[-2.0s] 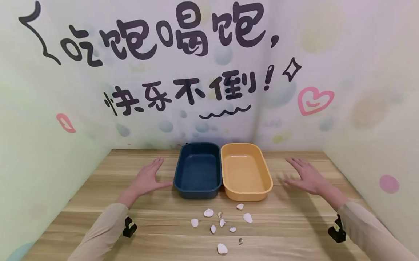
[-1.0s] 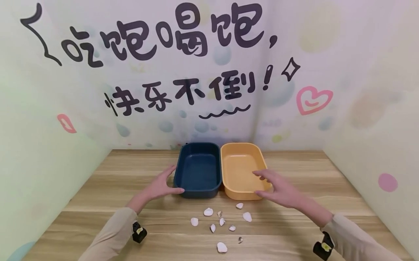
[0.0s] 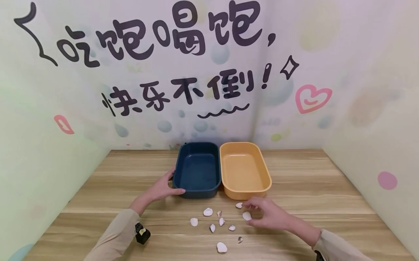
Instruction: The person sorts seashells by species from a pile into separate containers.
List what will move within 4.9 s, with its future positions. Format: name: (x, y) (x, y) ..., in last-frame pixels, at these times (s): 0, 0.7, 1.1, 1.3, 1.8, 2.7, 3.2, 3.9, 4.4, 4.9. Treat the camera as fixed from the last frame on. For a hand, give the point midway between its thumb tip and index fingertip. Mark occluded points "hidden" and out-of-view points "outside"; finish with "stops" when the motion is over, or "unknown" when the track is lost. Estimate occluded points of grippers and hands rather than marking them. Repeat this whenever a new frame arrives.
white seashell: (247, 216) (246, 216) (246, 215) (246, 215) (242, 210) (232, 185) (220, 181) (214, 172) (211, 173) (198, 187)
right hand: (244, 214) (244, 217) (244, 215) (244, 216) (240, 210) (229, 185) (217, 181) (212, 171) (210, 172) (208, 171)

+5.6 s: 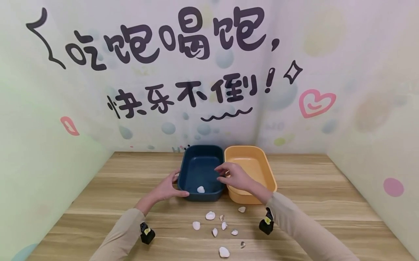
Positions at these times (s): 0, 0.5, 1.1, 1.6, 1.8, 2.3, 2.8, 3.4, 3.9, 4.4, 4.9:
white seashell: (210, 215) (210, 215) (210, 215) (210, 215) (210, 215) (209, 217) (211, 217) (211, 212) (211, 201) (211, 182) (211, 173)
right hand: (215, 175) (214, 185) (207, 207) (205, 215) (205, 215) (206, 215) (208, 214) (208, 209) (208, 198) (208, 180) (210, 170)

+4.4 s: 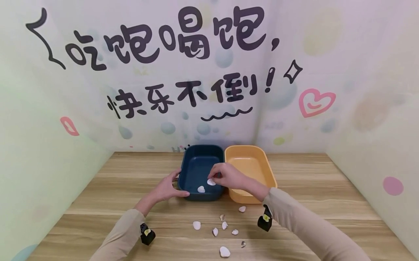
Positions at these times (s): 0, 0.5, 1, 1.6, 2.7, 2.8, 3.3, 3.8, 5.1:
white seashell: (211, 182) (211, 172) (211, 166) stops
white seashell: (225, 252) (225, 252) (225, 252) (225, 252) (225, 252) (225, 252) (225, 252) (225, 252) (221, 242)
right hand: (209, 180) (210, 170) (211, 162) (211, 163) (216, 191) (217, 195) (217, 213) (214, 237) (217, 237)

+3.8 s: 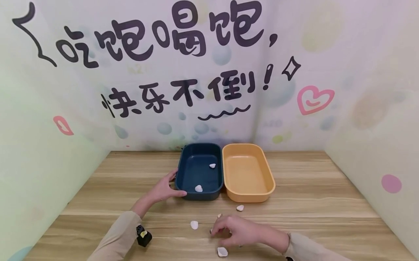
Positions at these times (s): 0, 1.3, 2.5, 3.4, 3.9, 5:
white seashell: (223, 252) (220, 246) (218, 201) (213, 177) (215, 174) (203, 171)
right hand: (213, 241) (216, 240) (216, 198) (212, 174) (213, 171) (213, 170)

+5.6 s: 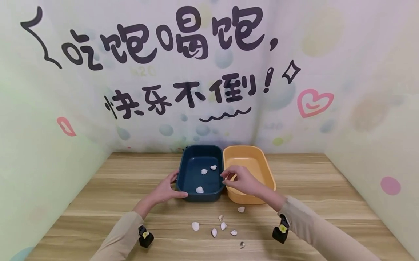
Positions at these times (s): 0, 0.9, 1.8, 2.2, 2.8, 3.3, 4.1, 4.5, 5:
small white seashell: (241, 210) (241, 210) (240, 211) (240, 212) (242, 216) (242, 215) (236, 208) (230, 198) (219, 181)
right hand: (221, 180) (238, 203) (241, 215) (241, 214) (243, 217) (242, 216) (236, 209) (230, 199) (219, 182)

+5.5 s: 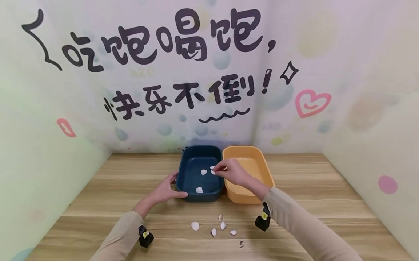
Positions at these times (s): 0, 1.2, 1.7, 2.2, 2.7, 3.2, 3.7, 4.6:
small white seashell: (213, 172) (216, 190) stops
right hand: (213, 172) (214, 166) (213, 169) (208, 184) (201, 203) (198, 212) (198, 216) (193, 224)

